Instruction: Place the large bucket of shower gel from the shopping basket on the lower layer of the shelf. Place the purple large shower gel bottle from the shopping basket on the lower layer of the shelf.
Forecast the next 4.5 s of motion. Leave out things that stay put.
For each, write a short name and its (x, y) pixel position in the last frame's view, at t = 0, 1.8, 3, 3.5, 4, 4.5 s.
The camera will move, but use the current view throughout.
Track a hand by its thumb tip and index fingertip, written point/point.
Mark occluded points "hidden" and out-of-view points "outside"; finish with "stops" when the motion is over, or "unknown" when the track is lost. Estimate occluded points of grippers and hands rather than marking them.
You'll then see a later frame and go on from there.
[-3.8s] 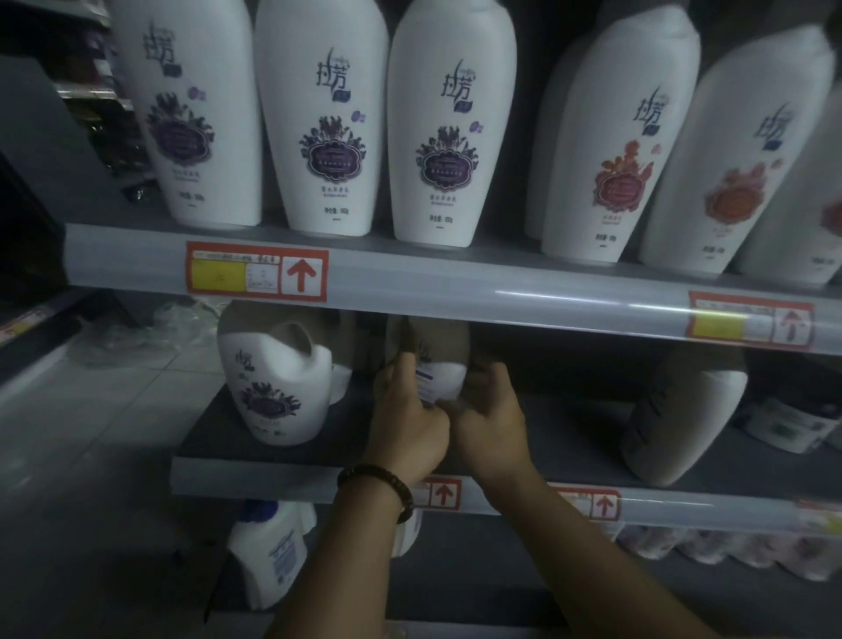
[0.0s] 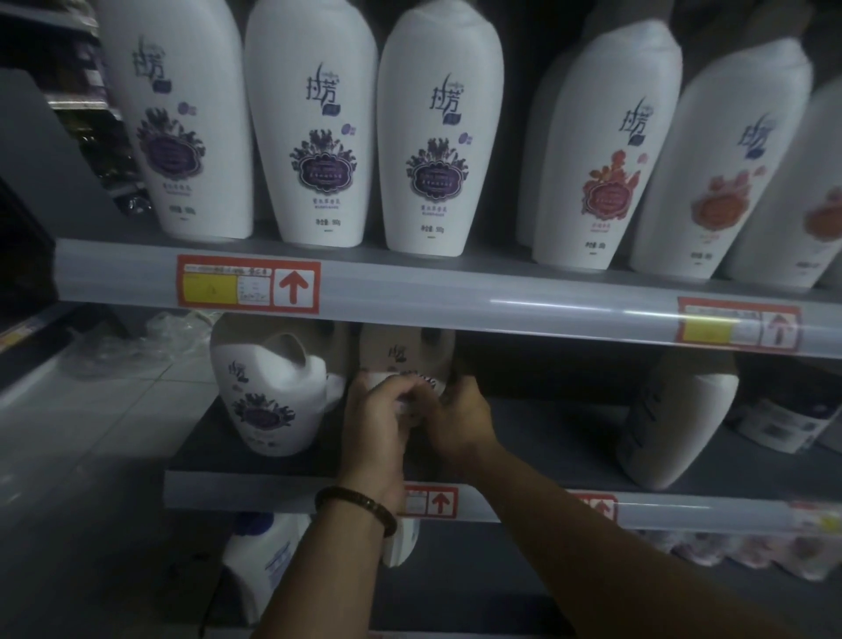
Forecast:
large white shower gel jug with handle: (405, 372) (407, 379) (507, 430) hidden hidden hidden
left hand: (416, 381)/(417, 374) (441, 390)/(443, 382) outside outside outside outside
right hand: (414, 374)/(433, 383) (493, 408)/(501, 387) outside outside outside outside

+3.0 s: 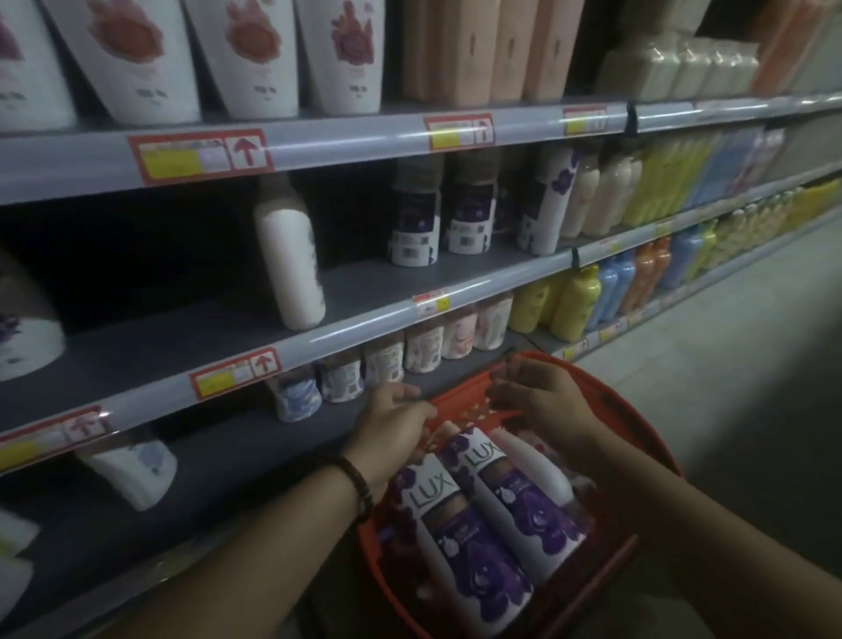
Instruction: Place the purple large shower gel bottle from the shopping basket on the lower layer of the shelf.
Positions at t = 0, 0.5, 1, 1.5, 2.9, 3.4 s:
left hand: (430, 408)/(423, 394) (503, 423)/(498, 412) (513, 430)/(512, 424) (496, 418)/(491, 412) (484, 238)/(467, 202) (490, 239)/(467, 211)
right hand: (495, 387)/(494, 390) (557, 397)/(555, 404) (507, 485)/(517, 470) (489, 487)/(502, 474) (489, 226)/(499, 220) (482, 221)/(498, 207)

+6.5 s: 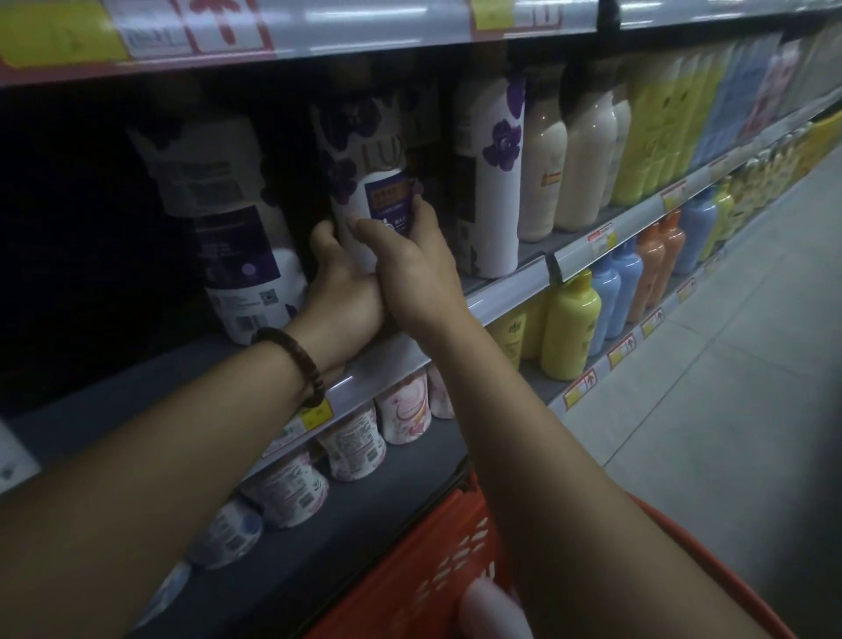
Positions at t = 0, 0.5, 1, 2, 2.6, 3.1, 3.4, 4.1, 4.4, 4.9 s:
purple and white LUX bottle: (489, 178) (489, 178) (489, 178) (493, 169) (494, 168) (493, 163) (494, 164) (497, 164) stops

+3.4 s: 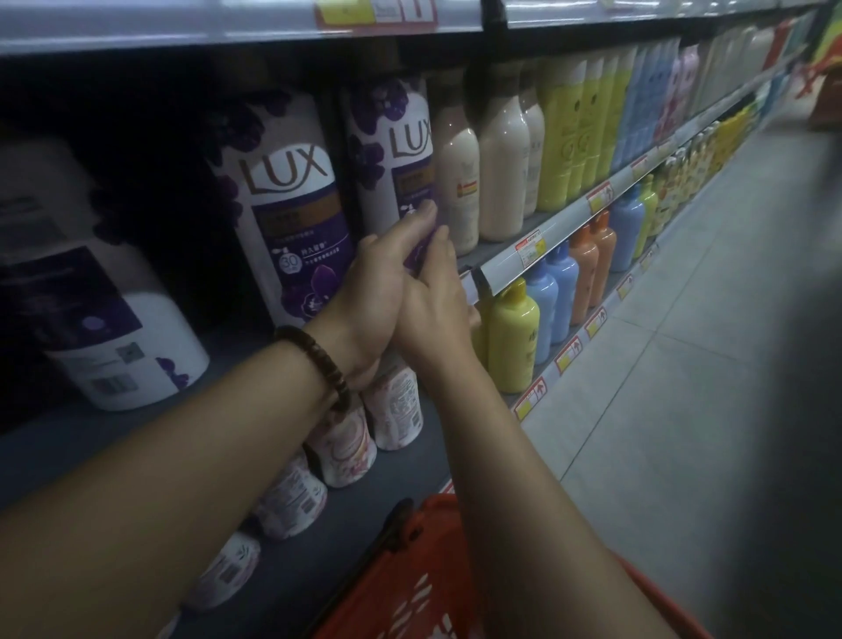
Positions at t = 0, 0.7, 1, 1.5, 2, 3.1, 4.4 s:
purple and white LUX bottle: (72, 283) (72, 283) (72, 283) (72, 283) (72, 283) (93, 282) (135, 273)
left hand: (440, 206)/(439, 219) (445, 224)/(443, 227) (451, 213)/(445, 224) (427, 233)/(452, 245) (325, 318)/(330, 290) (136, 402)/(11, 301) (155, 371)/(72, 289)
right hand: (383, 250)/(446, 220) (395, 238)/(457, 204) (377, 235)/(437, 199) (387, 251)/(432, 207) (365, 267)/(378, 238) (140, 374)/(137, 314) (118, 358)/(182, 270)

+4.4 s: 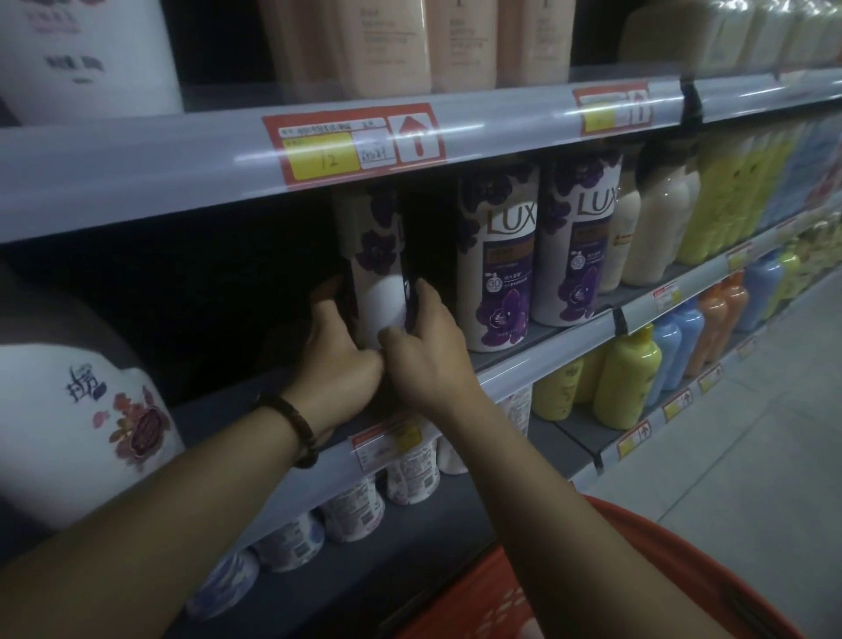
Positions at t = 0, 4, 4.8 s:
purple and white LUX bottle: (375, 274) (425, 262) (425, 262)
left hand: (393, 346)/(348, 281) (393, 367)/(393, 324) outside
right hand: (387, 333)/(419, 279) (381, 344)/(380, 335) outside

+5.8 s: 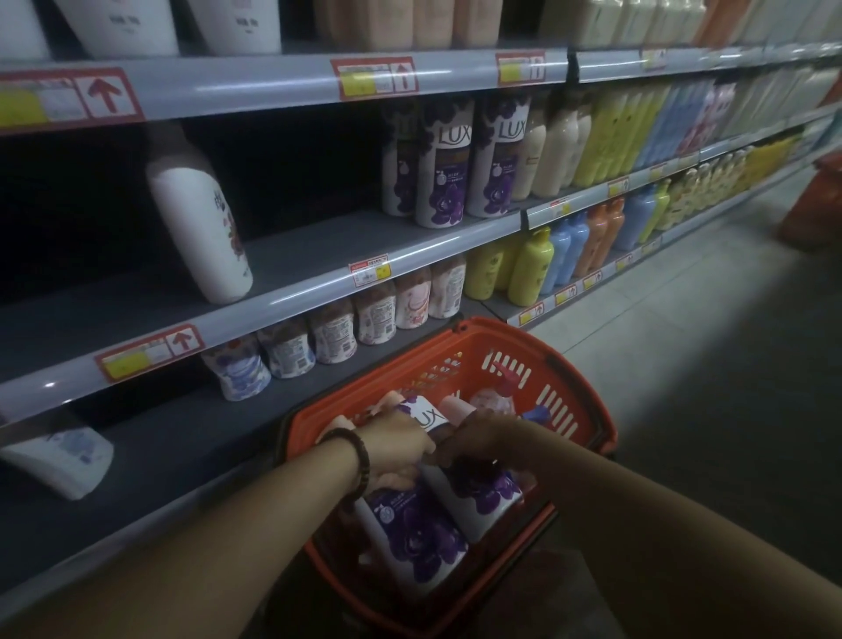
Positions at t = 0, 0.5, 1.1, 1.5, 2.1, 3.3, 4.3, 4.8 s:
purple and white LUX bottle: (457, 466) (459, 466) (454, 422) (430, 371) (413, 303) (365, 209) (359, 172) (361, 170)
left hand: (430, 452)/(437, 447) (424, 458)/(429, 442) (438, 399)/(442, 424) (445, 352)/(440, 355) (420, 283)/(420, 286) (380, 206)/(371, 205) (370, 176)/(360, 176) (377, 176)/(349, 175)
right hand: (432, 458)/(447, 444) (426, 471)/(420, 457) (426, 429)/(434, 413) (408, 388)/(422, 362) (393, 319)/(427, 286) (346, 249)/(383, 228) (342, 202)/(387, 185) (351, 212)/(399, 182)

